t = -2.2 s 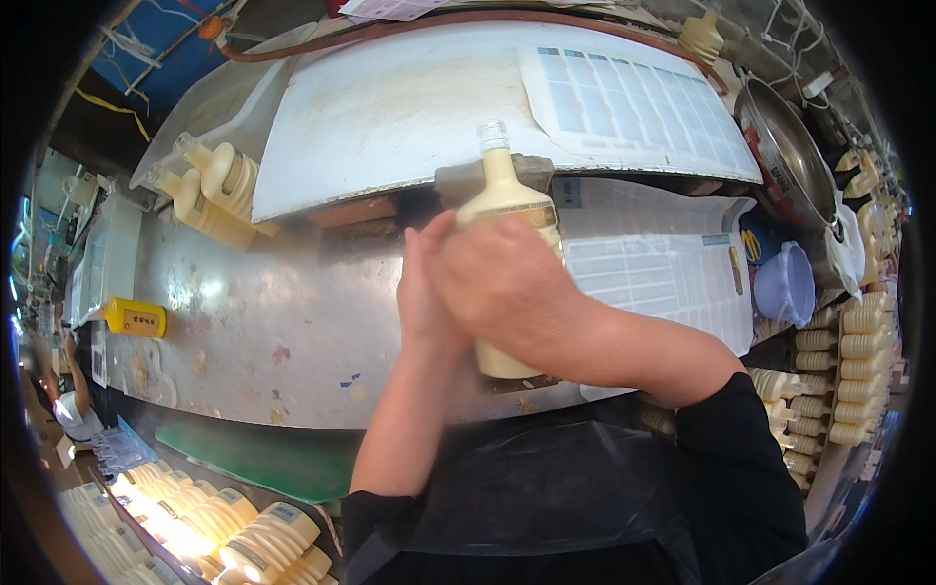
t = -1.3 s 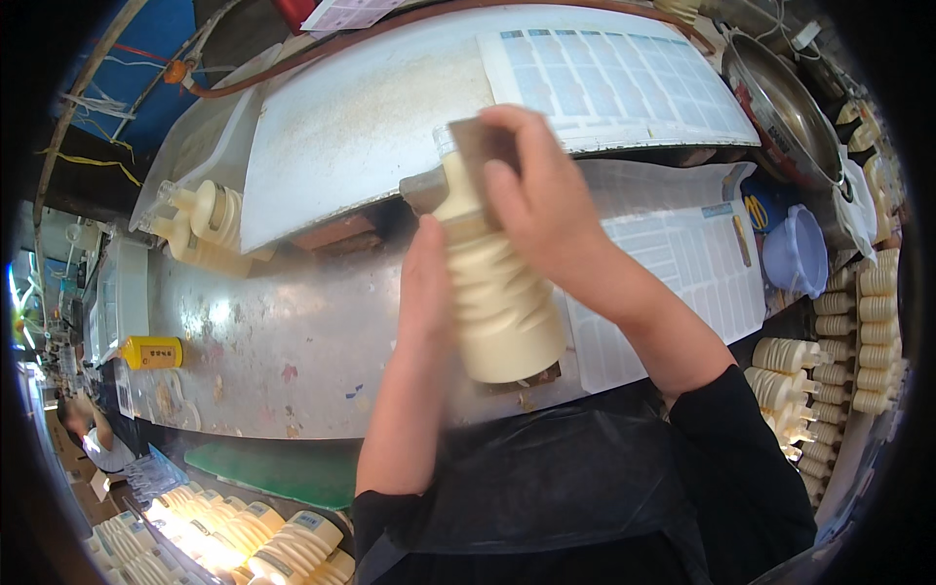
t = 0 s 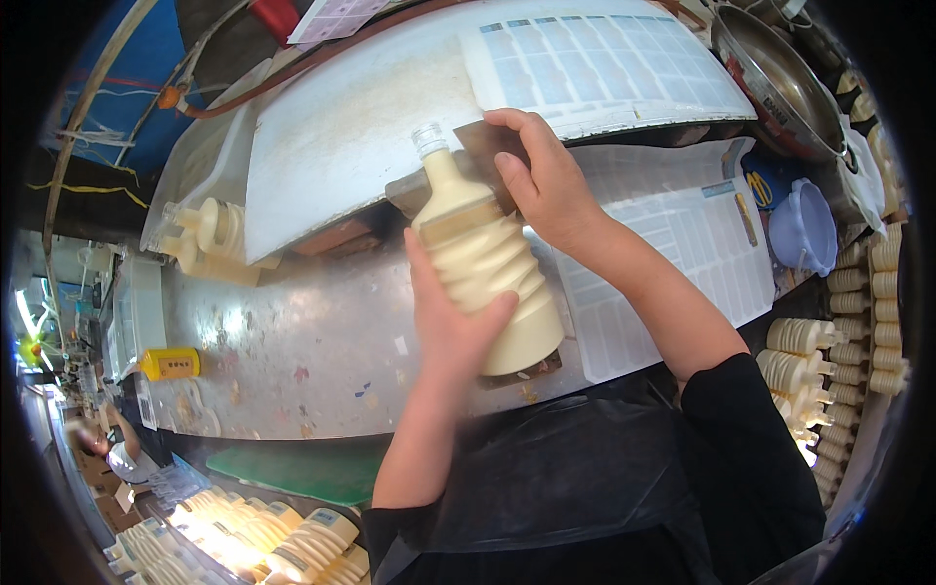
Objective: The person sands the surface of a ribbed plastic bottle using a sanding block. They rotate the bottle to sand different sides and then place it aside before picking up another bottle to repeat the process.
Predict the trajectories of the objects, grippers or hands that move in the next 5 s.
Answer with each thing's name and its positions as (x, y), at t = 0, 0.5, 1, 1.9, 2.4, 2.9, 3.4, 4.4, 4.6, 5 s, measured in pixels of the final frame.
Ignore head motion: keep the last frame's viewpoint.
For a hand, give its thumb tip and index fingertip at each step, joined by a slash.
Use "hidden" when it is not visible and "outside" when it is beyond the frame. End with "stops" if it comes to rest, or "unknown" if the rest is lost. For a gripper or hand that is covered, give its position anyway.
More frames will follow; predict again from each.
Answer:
flat brown scraper: (488, 154) (480, 151) (548, 268) (550, 255) (548, 244) (464, 203) (524, 187) (400, 186) (466, 156) (421, 167)
left hand: (501, 293)/(406, 232) (502, 304)/(406, 238) (462, 215)/(424, 204) (409, 219)/(422, 209) (405, 224)/(439, 214) (431, 223)/(460, 212) (423, 232)/(460, 218) (423, 251)/(447, 225) (464, 278)/(413, 234) (503, 281)/(418, 227)
right hand: (503, 156)/(492, 118) (499, 160)/(489, 112) (494, 191)/(489, 195) (485, 202)/(468, 199) (493, 191)/(469, 196) (484, 197)/(479, 157) (523, 198)/(525, 174) (426, 177)/(406, 150) (484, 158)/(475, 126) (446, 179)/(431, 148)

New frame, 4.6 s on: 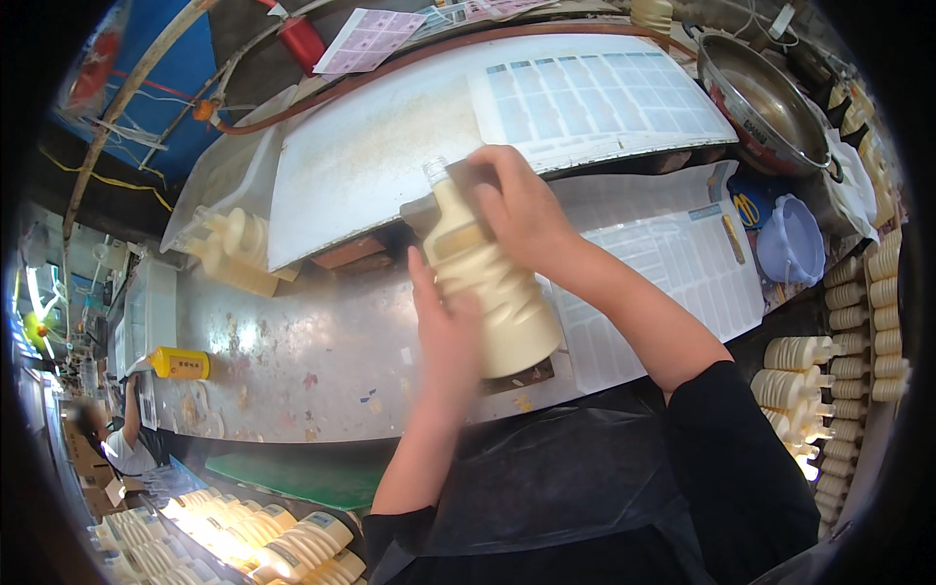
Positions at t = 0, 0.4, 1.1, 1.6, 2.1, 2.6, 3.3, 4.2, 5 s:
flat brown scraper: (468, 183) (429, 191) hidden hidden (622, 276) (709, 244) (731, 245) (735, 241) hidden
left hand: (464, 290)/(421, 252) (498, 292)/(425, 245) (488, 290)/(429, 248) (491, 316)/(431, 273) (475, 333)/(422, 283) (485, 334)/(424, 286) unknown
right hand: (483, 185)/(476, 157) (450, 202)/(438, 175) (455, 240)/(437, 216) (491, 215)/(480, 191) (612, 215)/(616, 229) (716, 206)/(718, 195) (723, 183)/(720, 177) (729, 195)/(727, 187) (775, 128)/(781, 126)

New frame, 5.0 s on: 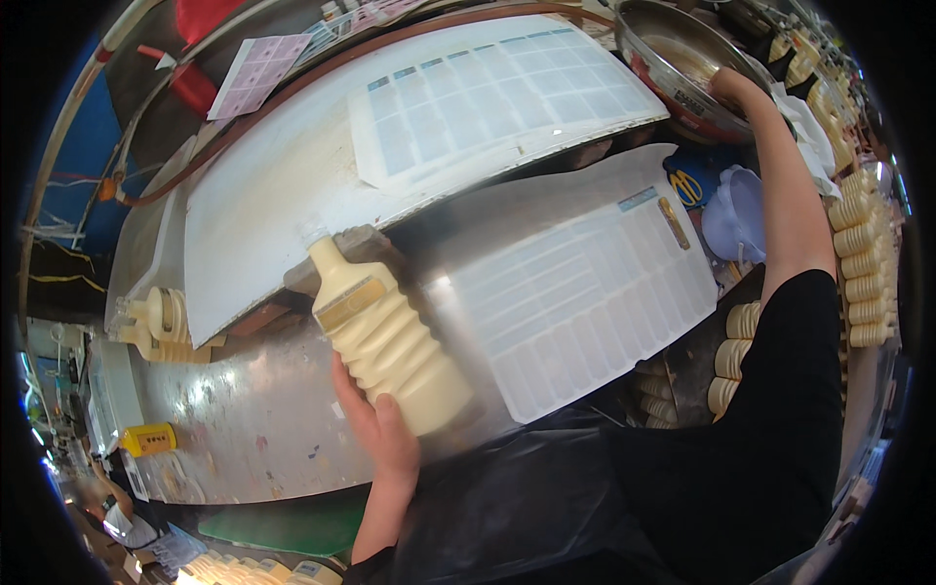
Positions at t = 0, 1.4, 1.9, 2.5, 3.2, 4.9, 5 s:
flat brown scraper: hidden (519, 436) (516, 434) (526, 399) (517, 418) (426, 405) (431, 396)
left hand: (384, 395)/(339, 350) (400, 390)/(355, 359) (402, 393)/(352, 363) (392, 398)/(355, 365) (401, 398)/(361, 364) stops
right hand: (702, 87)/(708, 84) (464, 385)/(466, 371) (458, 387)/(451, 370) (467, 345)/(467, 334) (449, 370)/(446, 340) (445, 399)/(426, 382) (452, 390)/(433, 375)

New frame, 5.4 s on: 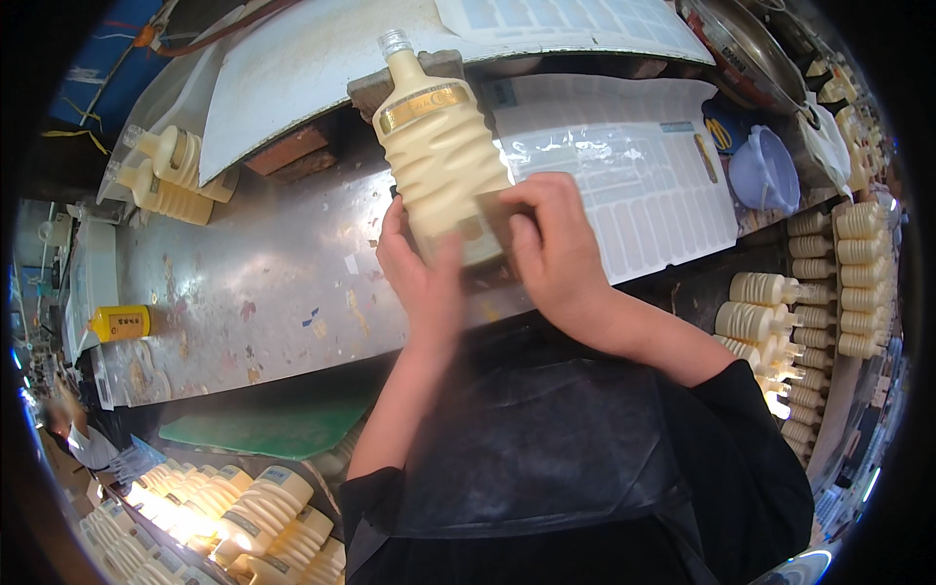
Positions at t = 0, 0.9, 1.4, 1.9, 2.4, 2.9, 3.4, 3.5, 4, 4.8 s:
flat brown scraper: (500, 222) (482, 227) (471, 230) (539, 239) (531, 241) (458, 254) (529, 242) (524, 238) (641, 230) (667, 206)
wide translucent label decal: (468, 234) (481, 226) (454, 243) (476, 231) (469, 230) (510, 215) (450, 235) (455, 231) hidden hidden
left hand: (439, 231)/(396, 202) (469, 254)/(420, 209) (474, 258)/(416, 210) (427, 230)/(395, 203) (422, 236)/(393, 206) (467, 251)/(420, 214) (454, 257)/(388, 218) (446, 257)/(385, 216) (455, 247)/(445, 196) (459, 257)/(477, 212)
right hand: (521, 215)/(514, 192) (505, 286)/(492, 266) (486, 234)/(494, 212) (539, 222)/(545, 214) (535, 226)/(538, 199) (482, 265)/(480, 235) (533, 222)/(531, 206) (535, 217)/(530, 199) (636, 190)/(624, 207) (679, 162)/(676, 147)

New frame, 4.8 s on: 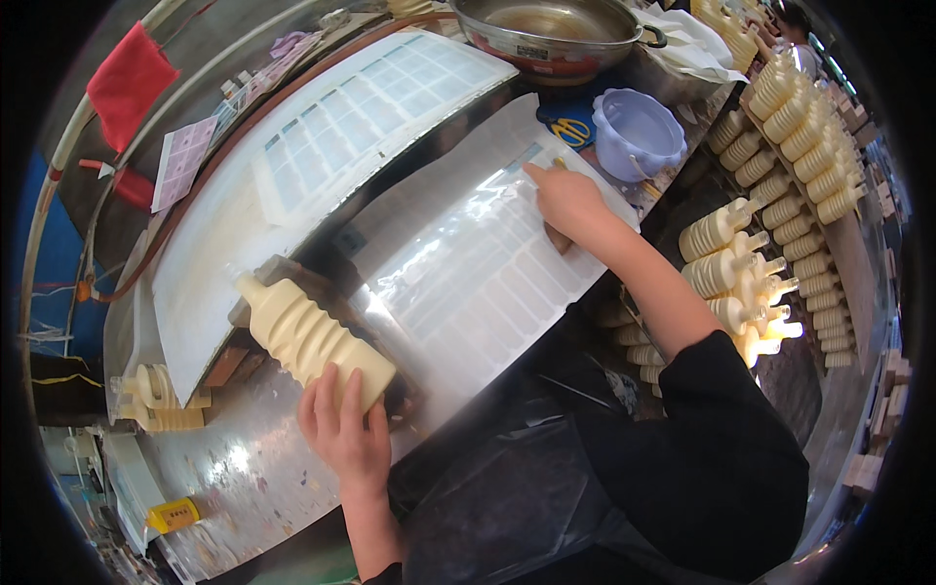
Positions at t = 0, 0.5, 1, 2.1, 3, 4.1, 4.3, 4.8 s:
cream ribbed bottle: (314, 341) (316, 344) (313, 338) (293, 350) (293, 350) (290, 354) (294, 354) (298, 351)
flat brown scraper: (559, 237) (577, 321) (563, 288) (435, 411) (363, 315) (365, 314) (372, 317) (376, 322)
narrow blue-grey label strip: (524, 158) (524, 158) (518, 209) hidden (276, 321) stops
left hand: (370, 404)/(357, 374) (369, 396)/(326, 376) (373, 399)/(337, 374) (354, 367)/(341, 367) (271, 340)/(271, 331) (262, 345)/(272, 321) (264, 345)/(268, 324) (275, 338)/(268, 326)
right hand: (548, 189)/(539, 175) (567, 286)/(537, 254) (539, 248)/(526, 231) (373, 360)/(351, 333) (298, 282)/(308, 277) (301, 290)/(310, 286) (307, 287)/(310, 282) (311, 296)/(315, 285)

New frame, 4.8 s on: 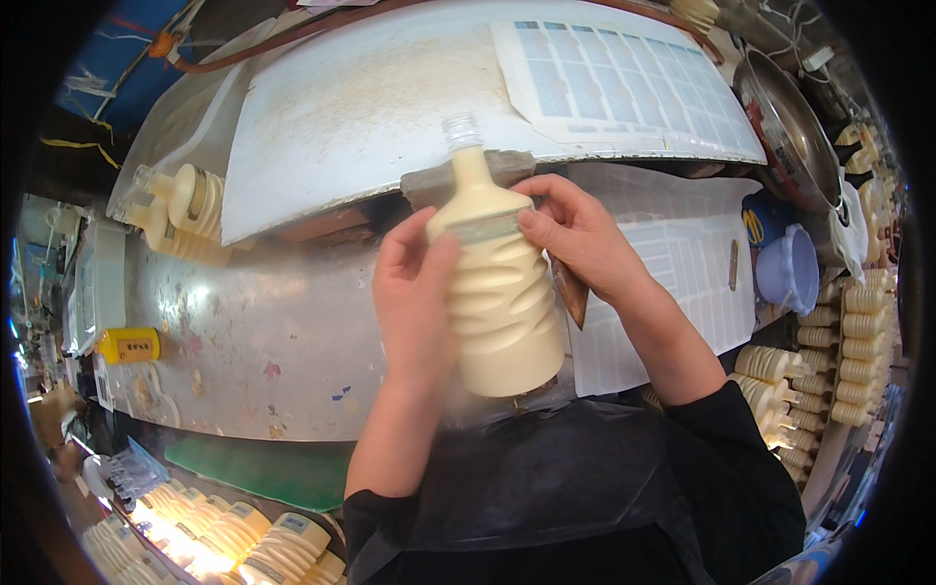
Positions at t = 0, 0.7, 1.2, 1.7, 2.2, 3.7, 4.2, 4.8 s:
flat brown scraper: (570, 288) (562, 289) (576, 284) (571, 342) (581, 314) (564, 291) stops
left hand: (447, 236)/(431, 213) (435, 235)/(422, 214) (442, 257)/(404, 221) (480, 296)/(453, 241) (501, 298)/(444, 252) (430, 235)/(423, 217) (430, 236)/(421, 217) (412, 236)/(411, 216)
right hand: (516, 216)/(511, 202) (513, 209)/(500, 200) (536, 206)/(517, 201) (543, 258)/(522, 229) (547, 240)/(519, 234) (512, 212)/(507, 202) (518, 207)/(504, 199) (512, 213)/(501, 203)

